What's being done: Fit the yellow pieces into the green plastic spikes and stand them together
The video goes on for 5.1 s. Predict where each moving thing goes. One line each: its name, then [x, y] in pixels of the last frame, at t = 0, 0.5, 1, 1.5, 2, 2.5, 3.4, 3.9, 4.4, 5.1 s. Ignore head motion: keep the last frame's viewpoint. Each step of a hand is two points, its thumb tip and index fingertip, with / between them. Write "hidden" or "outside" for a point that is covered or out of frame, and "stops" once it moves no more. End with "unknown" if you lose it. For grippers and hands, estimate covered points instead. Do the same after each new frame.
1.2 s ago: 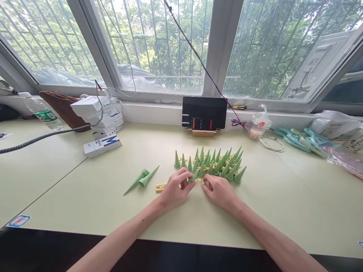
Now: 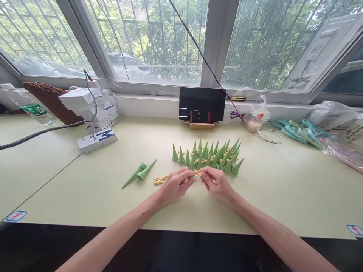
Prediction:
left hand: [194, 179]/[195, 179] [193, 178]/[194, 183] [193, 173]/[189, 173] [192, 165]/[186, 172] [192, 166]/[187, 172] [192, 166]/[185, 174] [193, 169]/[189, 174] [194, 171]/[188, 176] [194, 172]/[188, 176] [194, 175]/[191, 178]
right hand: [202, 173]/[198, 178] [199, 176]/[198, 178] [207, 165]/[205, 168] [205, 167]/[203, 170] [204, 169]/[202, 171] [202, 171]/[200, 171] [198, 175]/[197, 175] [199, 174]/[198, 176] [198, 175]/[198, 178] [200, 173]/[203, 184]

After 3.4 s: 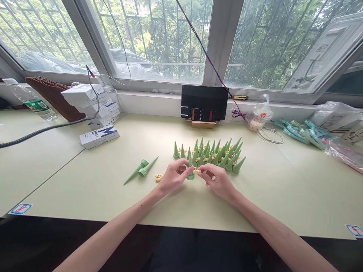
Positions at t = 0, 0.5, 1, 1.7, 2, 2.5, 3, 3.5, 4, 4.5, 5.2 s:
right hand: [199, 173]/[198, 173] [200, 172]/[199, 174] [199, 173]/[199, 176] [201, 171]/[204, 182] [201, 171]/[204, 182] [199, 175]/[199, 176] [199, 174]/[200, 180] [199, 175]/[200, 177] [201, 173]/[203, 183] [198, 174]/[199, 178] [199, 175]/[202, 183]

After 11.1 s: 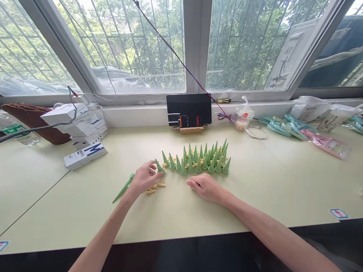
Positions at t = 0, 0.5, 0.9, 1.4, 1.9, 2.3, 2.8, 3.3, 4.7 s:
green plastic spike: [160, 168] [165, 163] stops
yellow plastic valve piece: [164, 165] [168, 162] [171, 161] [171, 162] [171, 162] [171, 162] hidden hidden hidden
green plastic spike: hidden hidden hidden [139, 178] [139, 180] [141, 169] [164, 159] [166, 168] [184, 175]
yellow plastic valve piece: [161, 185] [161, 185] [161, 185] [161, 185] [161, 185] [161, 185] hidden hidden [194, 170]
left hand: [163, 171]/[160, 165] [167, 168]/[167, 164] [170, 168]/[169, 164] [140, 181]/[136, 184] [141, 183]/[135, 189] [145, 172]/[140, 176] [168, 162]/[165, 167] [173, 171]/[169, 174] [187, 179]/[187, 182]
right hand: [188, 180]/[200, 188] [188, 181]/[200, 189] [188, 181]/[199, 188] [188, 181]/[200, 189] [189, 181]/[200, 189] [185, 188]/[193, 192] [167, 189]/[164, 183] [168, 186]/[166, 188] [197, 173]/[192, 172]

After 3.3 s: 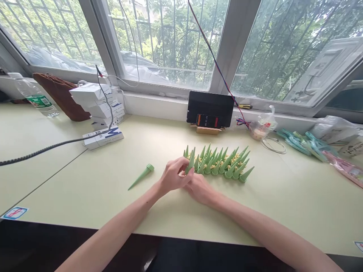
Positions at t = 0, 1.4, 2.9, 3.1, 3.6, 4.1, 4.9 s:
green plastic spike: [191, 163] [202, 174] stops
yellow plastic valve piece: hidden [215, 171] [211, 177] stops
left hand: [191, 168]/[188, 170] [205, 179]/[203, 182] [207, 180]/[204, 184] [208, 180]/[205, 183] [208, 180]/[205, 182] [206, 181]/[203, 184] [206, 180]/[201, 182]
right hand: [182, 182]/[179, 183] [217, 174]/[211, 172] [215, 178]/[212, 176] [214, 179]/[212, 175] [213, 178]/[212, 173] [214, 178]/[207, 180] [211, 180]/[208, 179]

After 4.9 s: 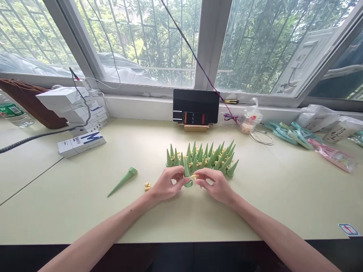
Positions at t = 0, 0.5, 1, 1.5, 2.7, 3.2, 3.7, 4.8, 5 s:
right hand: [195, 180]/[193, 179] [198, 181]/[195, 184] [197, 178]/[202, 191] [196, 180]/[194, 178] [197, 179]/[198, 187] [195, 184]/[199, 185] [197, 182]/[202, 191] [196, 183]/[193, 184] [196, 183]/[197, 189]

